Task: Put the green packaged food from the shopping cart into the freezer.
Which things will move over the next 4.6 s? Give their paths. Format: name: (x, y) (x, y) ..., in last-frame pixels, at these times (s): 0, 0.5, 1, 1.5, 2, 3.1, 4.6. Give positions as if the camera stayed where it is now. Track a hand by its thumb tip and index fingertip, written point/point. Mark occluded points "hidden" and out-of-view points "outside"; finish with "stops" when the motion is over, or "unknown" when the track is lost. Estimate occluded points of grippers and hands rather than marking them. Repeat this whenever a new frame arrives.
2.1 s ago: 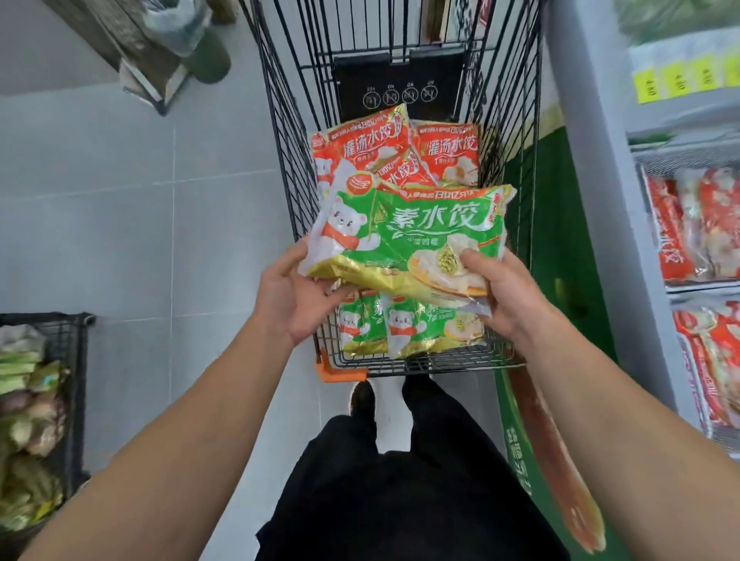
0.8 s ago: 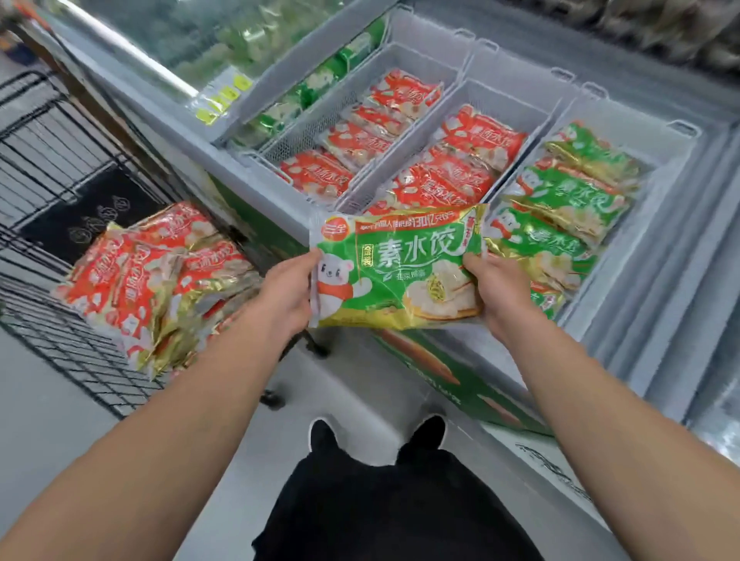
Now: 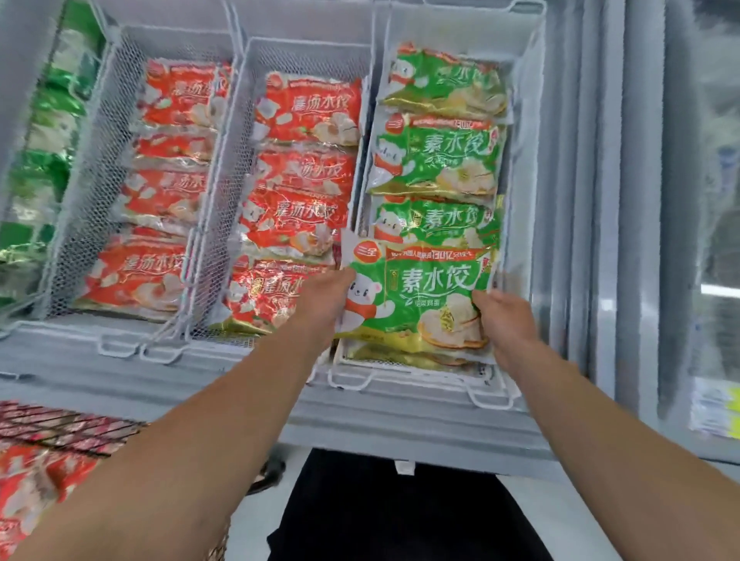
green dumpling bag: (416, 294) (423, 308) (410, 305) stops
green dumpling bag: (145, 560) (145, 560) (145, 560) (145, 560) (145, 560) (195, 478) outside
left hand: (355, 273)/(358, 281) (385, 308)/(377, 293) (359, 323)/(343, 306) outside outside (170, 542)/(160, 554) outside
right hand: (475, 297)/(463, 303) (453, 327)/(467, 296) (434, 336)/(438, 293) (188, 532)/(178, 478) outside (168, 487)/(170, 468) outside

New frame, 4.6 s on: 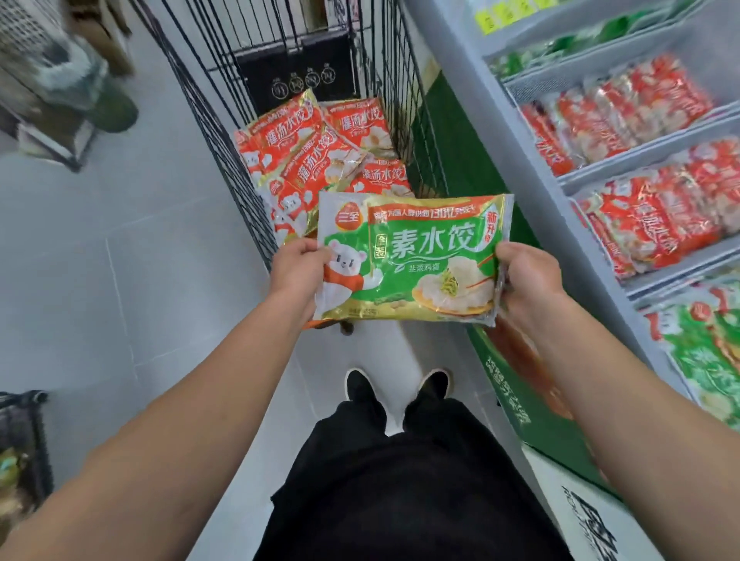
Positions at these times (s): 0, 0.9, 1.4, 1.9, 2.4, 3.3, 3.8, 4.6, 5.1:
green dumpling bag: (412, 257) outside outside outside outside stops
green dumpling bag: (326, 279) (326, 279) (326, 279) (326, 279) (326, 279) (326, 279) (326, 279) (353, 273) (366, 273)
left hand: (332, 256)/(330, 255) (730, 289)/outside outside outside outside (374, 299)/(351, 284) (313, 274)/(297, 268) (330, 268)/(316, 272) (319, 271)/(309, 272)
right hand: (492, 255)/(489, 248) outside outside outside outside (450, 282)/(450, 261) (384, 253)/(391, 241) (383, 261)/(385, 263) (410, 255)/(412, 258)

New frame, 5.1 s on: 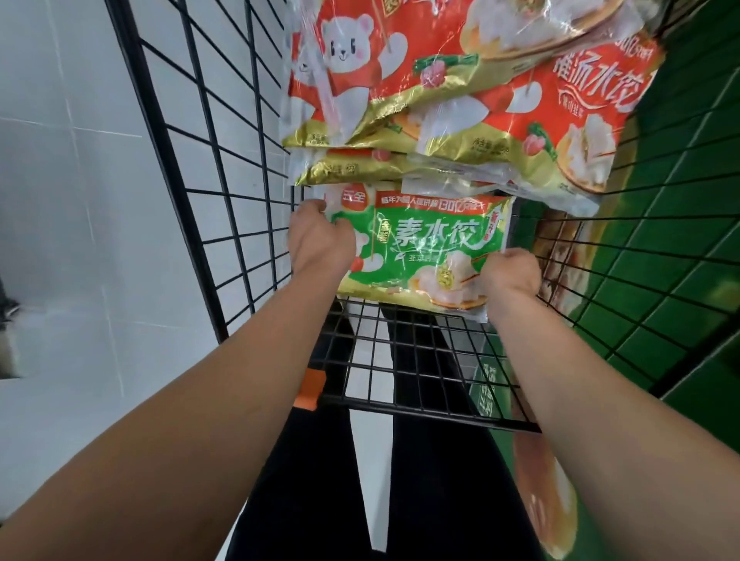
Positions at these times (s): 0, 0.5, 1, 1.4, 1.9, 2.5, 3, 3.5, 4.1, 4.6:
green dumpling bag: (414, 249) (435, 256) (459, 384) outside outside outside outside outside outside outside
left hand: (335, 219)/(320, 201) (360, 237)/(358, 242) (302, 413)/(274, 412) outside outside outside outside outside outside outside
right hand: (502, 257)/(501, 255) (516, 258)/(508, 259) (639, 465)/(613, 473) outside outside outside outside outside outside outside

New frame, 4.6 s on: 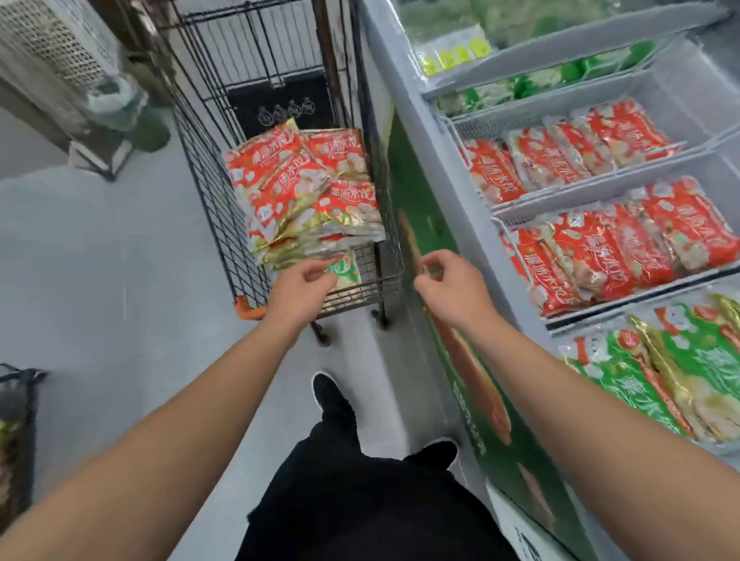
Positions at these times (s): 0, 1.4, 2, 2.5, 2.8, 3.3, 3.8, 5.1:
green dumpling bag: (340, 271) (316, 280) (331, 282) (324, 268) (311, 244) (347, 240) (541, 269) outside
left hand: (338, 275)/(335, 266) (293, 280)/(279, 281) (289, 287)/(285, 289) (284, 280)/(285, 274) (262, 253)/(263, 250) (269, 227)/(270, 231) (457, 224)/(459, 225) outside
right hand: (419, 278)/(420, 260) (353, 273)/(358, 273) (371, 268)/(373, 271) (365, 255)/(359, 254) (363, 232)/(356, 235) (424, 236)/(415, 238) (646, 301)/(648, 299) outside

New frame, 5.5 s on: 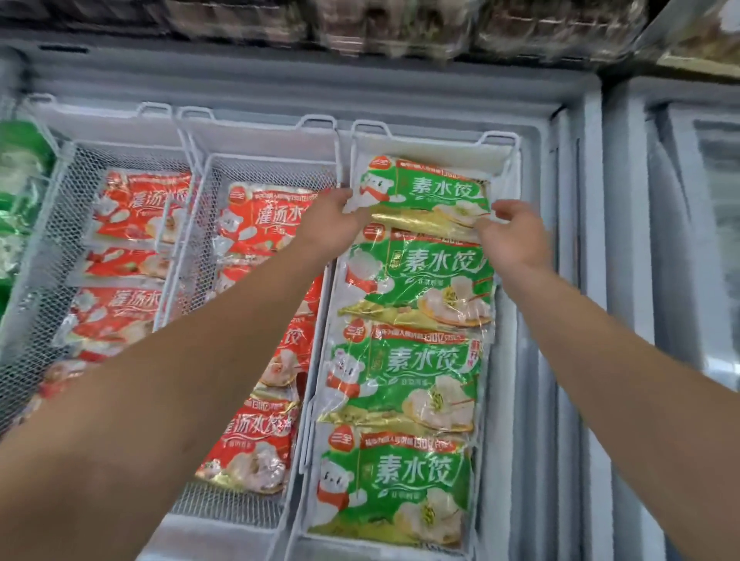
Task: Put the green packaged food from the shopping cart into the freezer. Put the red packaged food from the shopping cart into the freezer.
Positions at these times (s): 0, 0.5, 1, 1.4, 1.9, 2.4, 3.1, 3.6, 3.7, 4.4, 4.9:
green dumpling bag: (422, 197) (422, 180) stops
left hand: (372, 215)/(351, 194) (303, 418)/(282, 372) outside outside outside outside outside outside outside outside outside
right hand: (480, 220)/(495, 201) (403, 401)/(411, 356) outside outside outside outside outside outside outside outside outside

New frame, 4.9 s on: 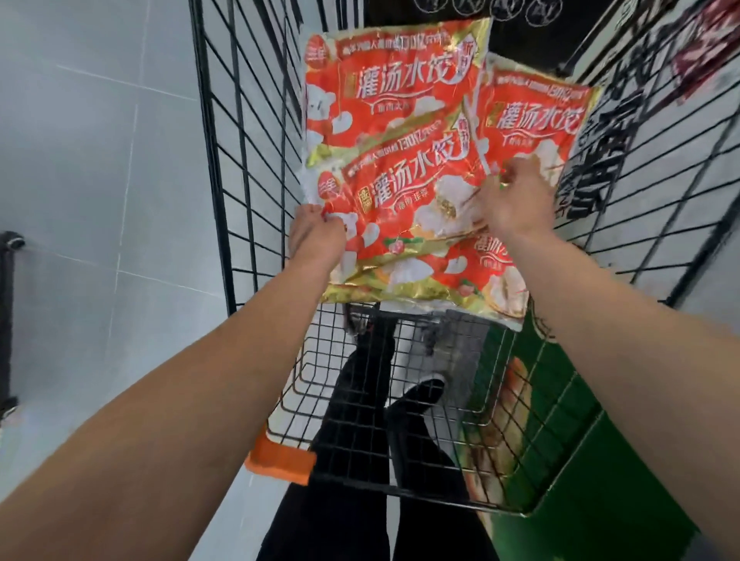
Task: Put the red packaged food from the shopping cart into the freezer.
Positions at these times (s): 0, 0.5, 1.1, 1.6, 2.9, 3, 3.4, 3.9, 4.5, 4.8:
red dumpling bag: (399, 191) (416, 241) (531, 459) outside outside outside outside outside hidden hidden
left hand: (330, 218)/(320, 211) (344, 242)/(351, 239) (418, 422)/(430, 417) outside outside outside outside outside (357, 374)/(356, 364) (395, 298)/(386, 280)
right hand: (495, 173)/(505, 167) (490, 229)/(484, 249) (682, 547)/outside outside outside outside outside outside (492, 432)/(497, 398) (480, 320)/(490, 304)

